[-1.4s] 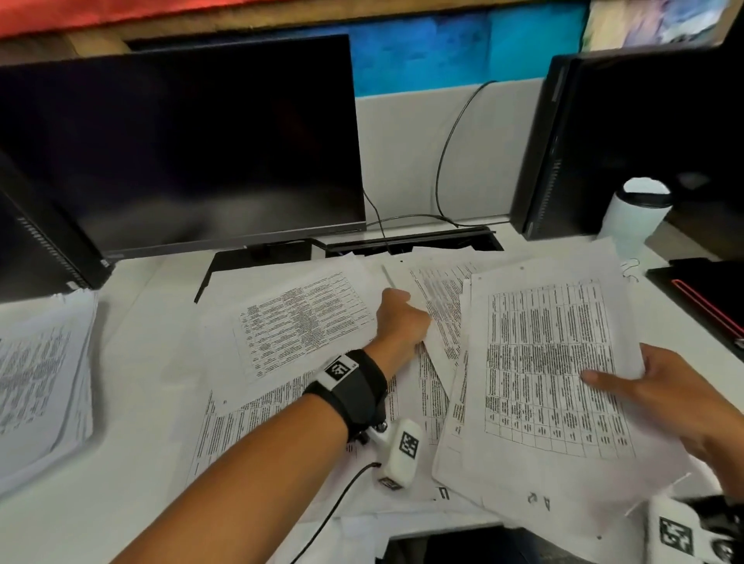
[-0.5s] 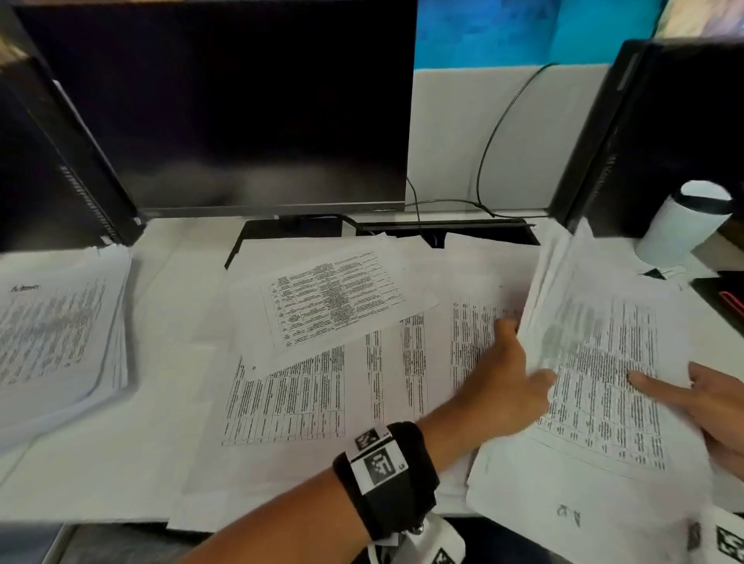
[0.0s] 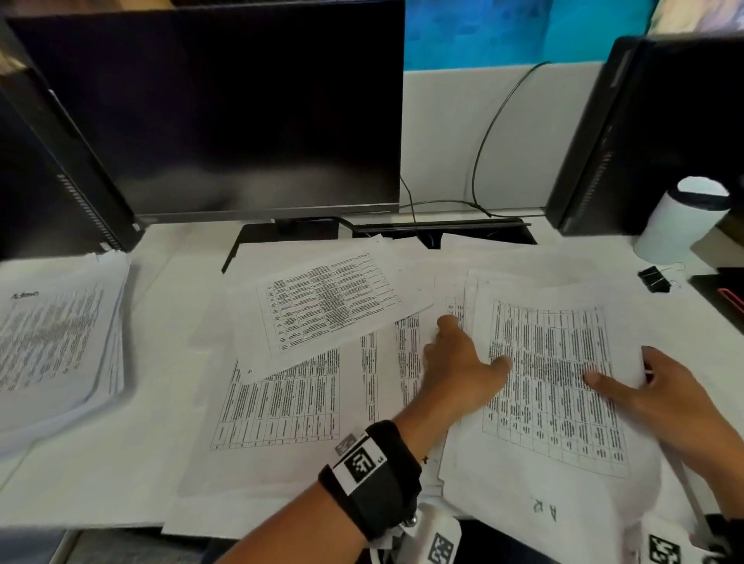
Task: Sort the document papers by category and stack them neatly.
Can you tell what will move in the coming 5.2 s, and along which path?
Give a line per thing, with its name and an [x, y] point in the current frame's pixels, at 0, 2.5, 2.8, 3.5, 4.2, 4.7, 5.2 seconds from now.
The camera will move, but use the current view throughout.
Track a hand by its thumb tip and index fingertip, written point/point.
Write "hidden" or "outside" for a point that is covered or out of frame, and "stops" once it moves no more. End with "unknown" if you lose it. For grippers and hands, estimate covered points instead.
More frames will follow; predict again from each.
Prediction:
first stack of printed documents: [549, 401] hidden hidden [400, 326] [375, 213] [365, 273] [243, 235]

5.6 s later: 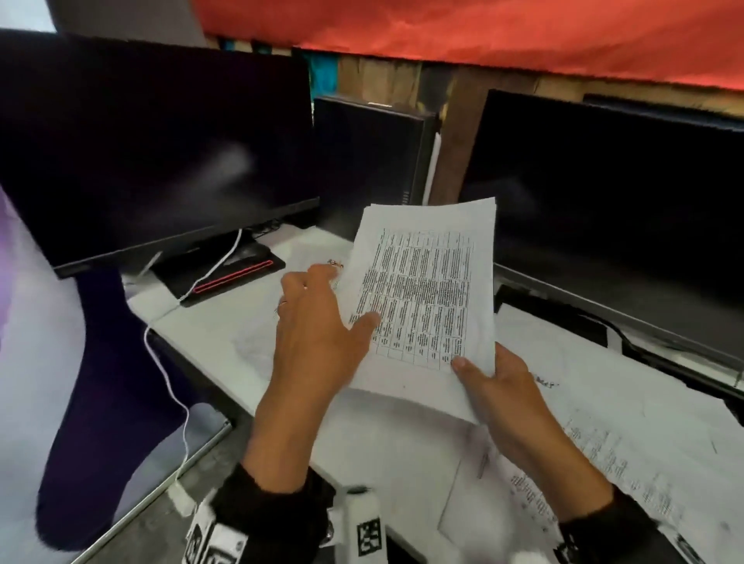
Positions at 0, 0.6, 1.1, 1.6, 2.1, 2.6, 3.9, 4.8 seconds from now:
first stack of printed documents: [416, 297] [333, 308] stops
second stack of printed documents: [593, 471] [593, 471] [629, 514] [641, 516] [639, 515] [602, 491] outside outside
left hand: [379, 311]/[337, 265] [413, 401]/[410, 378] [569, 516]/[528, 459] [559, 512]/[521, 444] [572, 511]/[529, 432] [553, 479]/[512, 417] [696, 529]/[672, 474] outside/[628, 520]
right hand: [458, 356]/[453, 337] [429, 368]/[438, 365] outside [710, 547]/outside [666, 510]/outside [621, 474]/[677, 486] outside outside

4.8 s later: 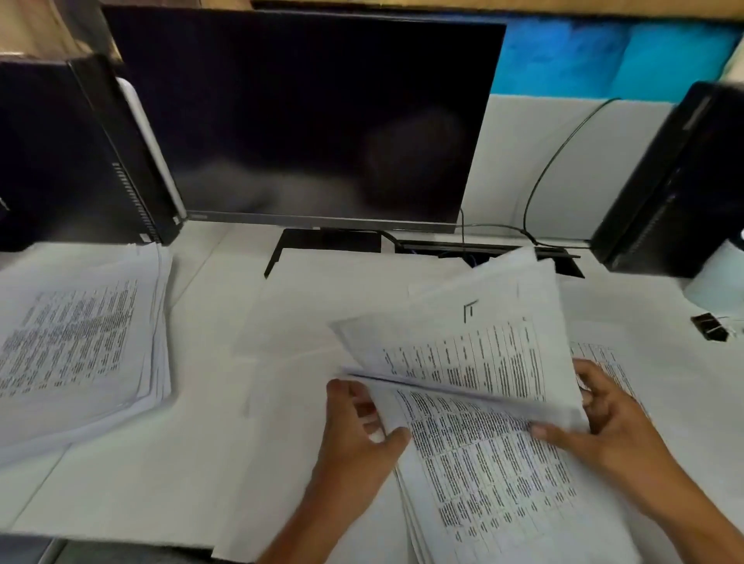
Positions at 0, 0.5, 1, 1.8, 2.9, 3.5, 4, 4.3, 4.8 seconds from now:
second stack of printed documents: [482, 424] [580, 432] [588, 423] [670, 386] [563, 374] [464, 305] [471, 293] [413, 262] [170, 258]
left hand: [404, 438]/[376, 397] [469, 440]/[478, 397] [569, 382]/[529, 351] [603, 439]/[625, 375] [571, 320]/[529, 283] [462, 228]/[446, 192] [437, 280]/[417, 241] [334, 325]/[321, 304] [7, 322]/outside
right hand: [530, 442]/[536, 382] [588, 419]/[595, 421] [627, 427]/[641, 405] [628, 428]/[657, 407] [664, 353]/[652, 342] [573, 261]/[571, 235] [524, 278]/[525, 258] [428, 249]/[426, 225] [196, 363]/[181, 350]

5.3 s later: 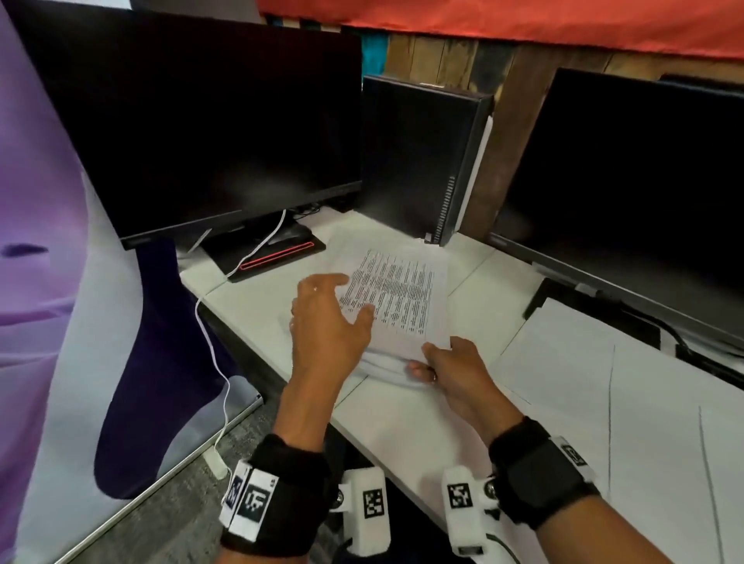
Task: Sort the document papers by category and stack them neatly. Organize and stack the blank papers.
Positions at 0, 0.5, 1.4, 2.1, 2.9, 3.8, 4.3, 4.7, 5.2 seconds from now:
second stack of printed documents: [389, 293] [379, 292] [372, 274] stops
stack of blank white papers: hidden hidden [711, 548] outside outside outside outside outside outside
left hand: [372, 304]/[347, 276] [443, 365]/[431, 318] [628, 537]/[583, 459] outside/[690, 446] outside outside outside outside outside
right hand: [429, 349]/[420, 344] [472, 366]/[488, 359] outside outside outside outside outside outside unknown

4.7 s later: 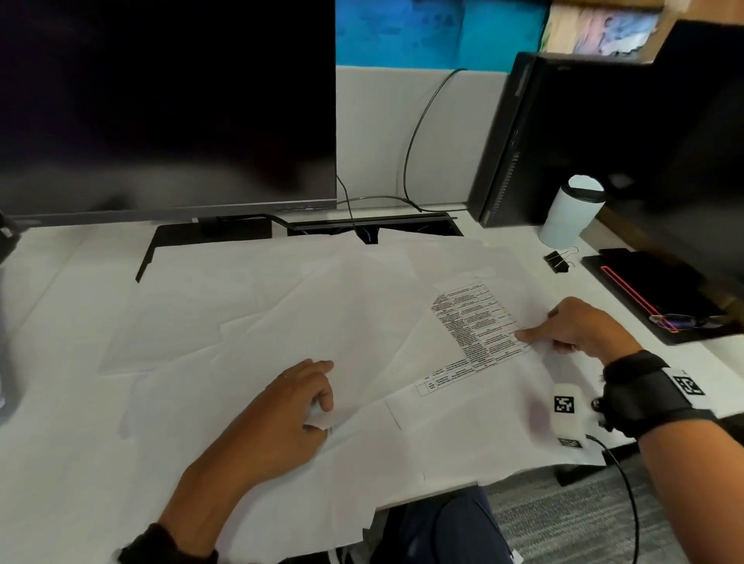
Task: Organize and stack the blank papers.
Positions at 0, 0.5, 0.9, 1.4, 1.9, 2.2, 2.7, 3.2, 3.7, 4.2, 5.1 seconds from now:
printed sheet marked HR: [474, 331] [456, 167] [254, 163] outside outside outside stops
stack of blank white papers: [331, 337] [228, 385] [228, 385] [228, 385] [228, 385] [228, 385] [364, 348] [380, 358] [381, 370] [392, 358] [463, 350]
left hand: [321, 426]/[330, 413] [340, 384]/[312, 315] [196, 314]/[201, 287] outside outside [93, 325]/[64, 311] [318, 348]/[275, 317] [278, 361]/[294, 349] [341, 372]/[323, 342] [359, 356]/[323, 319] [361, 336]/[318, 314]
right hand: [513, 341]/[545, 341] [518, 57]/[523, 16] outside [85, 433]/[97, 364] [163, 443]/[157, 390] [372, 382]/[381, 349] [393, 393]/[419, 345] [411, 364]/[434, 341] [414, 380]/[462, 333] [415, 343]/[426, 337] [499, 325]/[503, 329]

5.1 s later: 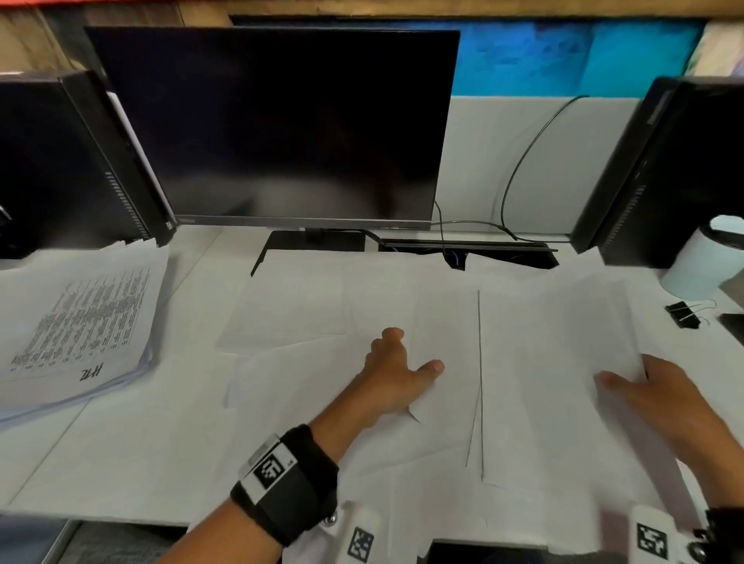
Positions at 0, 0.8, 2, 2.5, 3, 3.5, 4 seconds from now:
stack of blank white papers: [552, 395] [495, 377] [450, 280] [401, 280] [370, 276] [128, 273] [62, 373]
left hand: [441, 360]/[401, 329] [398, 301]/[327, 291] [399, 277]/[396, 250] [360, 292]/[349, 258] [338, 333]/[336, 300] [106, 340]/[113, 325] [45, 415]/[43, 419]
right hand: [599, 377]/[604, 381] [527, 370]/[544, 355] [476, 266]/[496, 235] [446, 302]/[456, 276] [398, 337]/[409, 311] [210, 342]/[224, 294] [148, 405]/[188, 345]

